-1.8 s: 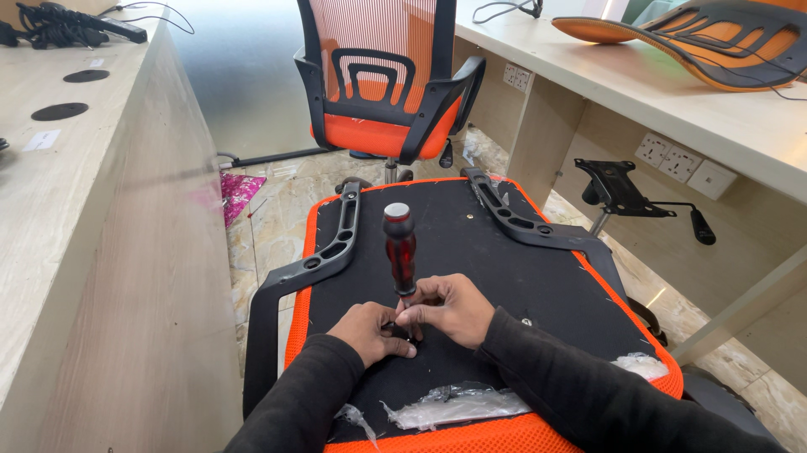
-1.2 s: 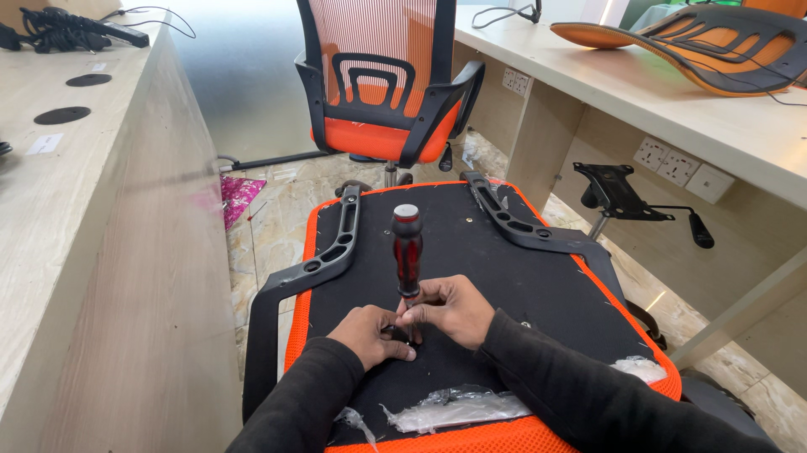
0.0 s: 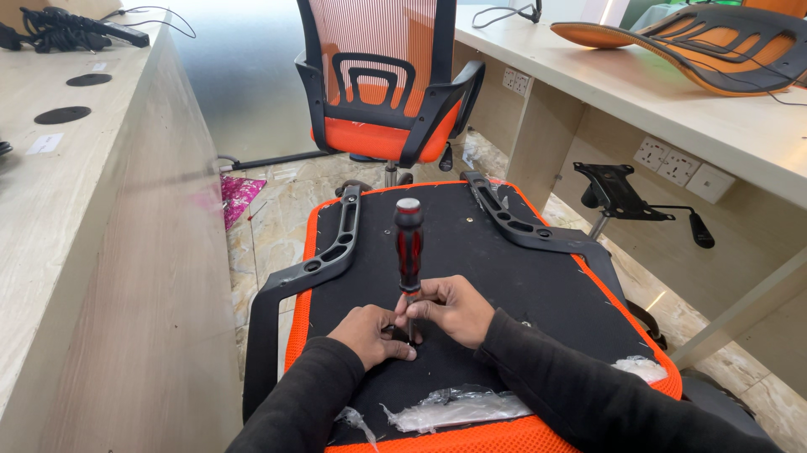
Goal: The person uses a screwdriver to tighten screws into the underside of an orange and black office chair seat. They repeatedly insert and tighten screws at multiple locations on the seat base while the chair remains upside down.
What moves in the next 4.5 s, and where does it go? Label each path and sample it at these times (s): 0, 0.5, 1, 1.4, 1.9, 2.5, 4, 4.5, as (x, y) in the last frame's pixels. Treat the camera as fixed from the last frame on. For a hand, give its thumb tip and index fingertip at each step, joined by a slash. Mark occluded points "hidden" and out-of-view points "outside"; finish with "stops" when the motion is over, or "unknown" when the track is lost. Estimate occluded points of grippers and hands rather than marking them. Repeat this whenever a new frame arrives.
red and black screwdriver: (409, 264) (410, 268) (412, 262) (412, 264) (403, 277) (497, 229) (550, 243) (542, 246)
left hand: (414, 357)/(415, 341) (413, 358)/(412, 344) (416, 353)/(417, 341) (414, 352)/(414, 341) (415, 352)/(416, 344) (448, 301)/(453, 311) (526, 324)/(521, 317) (535, 322)/(524, 317)
right hand: (409, 309)/(400, 311) (405, 318)/(403, 318) (407, 309)/(402, 310) (406, 313)/(403, 311) (406, 305)/(391, 295) (499, 245)/(479, 240) (553, 259)/(533, 251) (546, 259)/(528, 254)

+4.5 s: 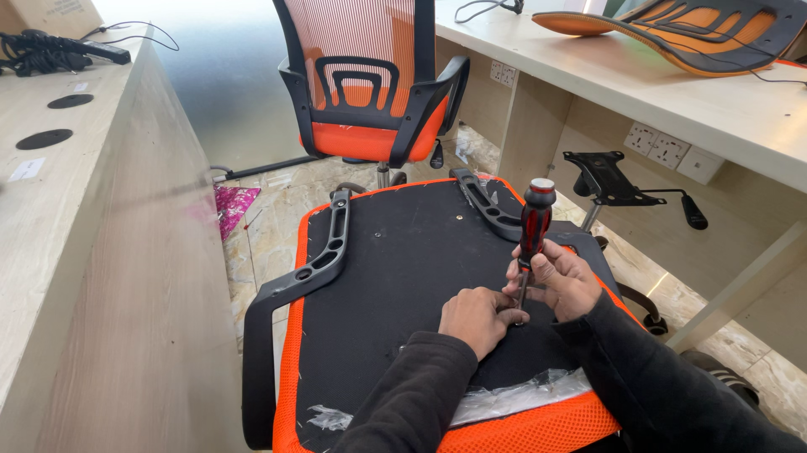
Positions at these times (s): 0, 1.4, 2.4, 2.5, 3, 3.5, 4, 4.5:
red and black screwdriver: (531, 242) (515, 251) (535, 243) (543, 241) (545, 238) (540, 239) (564, 242) (554, 237)
right hand: (535, 255)/(518, 251) (515, 293)/(510, 283) (524, 289)/(520, 283) (526, 288)/(526, 279) (526, 285)/(522, 278) (534, 287)/(526, 274) (533, 287)/(520, 272) (530, 290)/(529, 277)

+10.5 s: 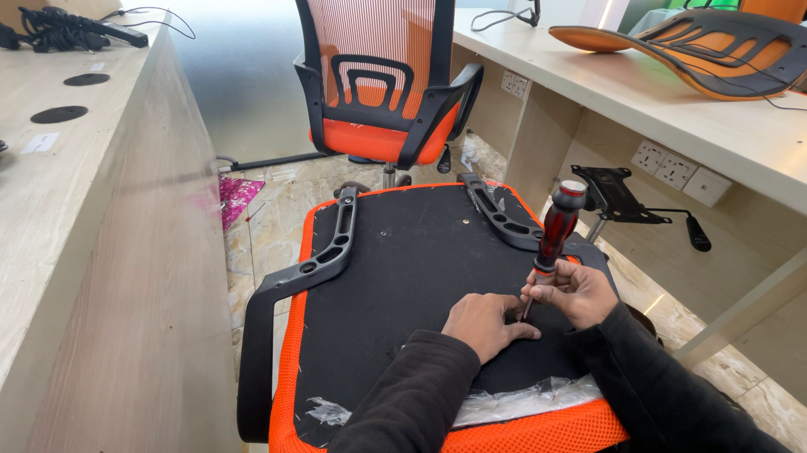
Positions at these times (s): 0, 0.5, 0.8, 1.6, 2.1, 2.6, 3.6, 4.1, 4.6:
red and black screwdriver: (552, 243) (549, 244) (546, 246) (538, 239) (538, 239) (545, 241) (544, 238) (525, 254) (492, 284)
left hand: (538, 336)/(522, 321) (537, 337)/(524, 325) (537, 336)/(524, 323) (534, 325)/(524, 311) (537, 334)/(520, 323) (536, 338)/(518, 322) (538, 339)/(511, 329) (541, 316)/(515, 310) (504, 281)/(493, 294)
right hand: (536, 290)/(533, 277) (534, 290)/(530, 279) (530, 294)/(528, 286) (532, 290)/(523, 282) (531, 289)/(522, 281) (531, 290)/(524, 282) (535, 286)/(523, 282) (525, 297)/(518, 297) (507, 313)/(510, 322)

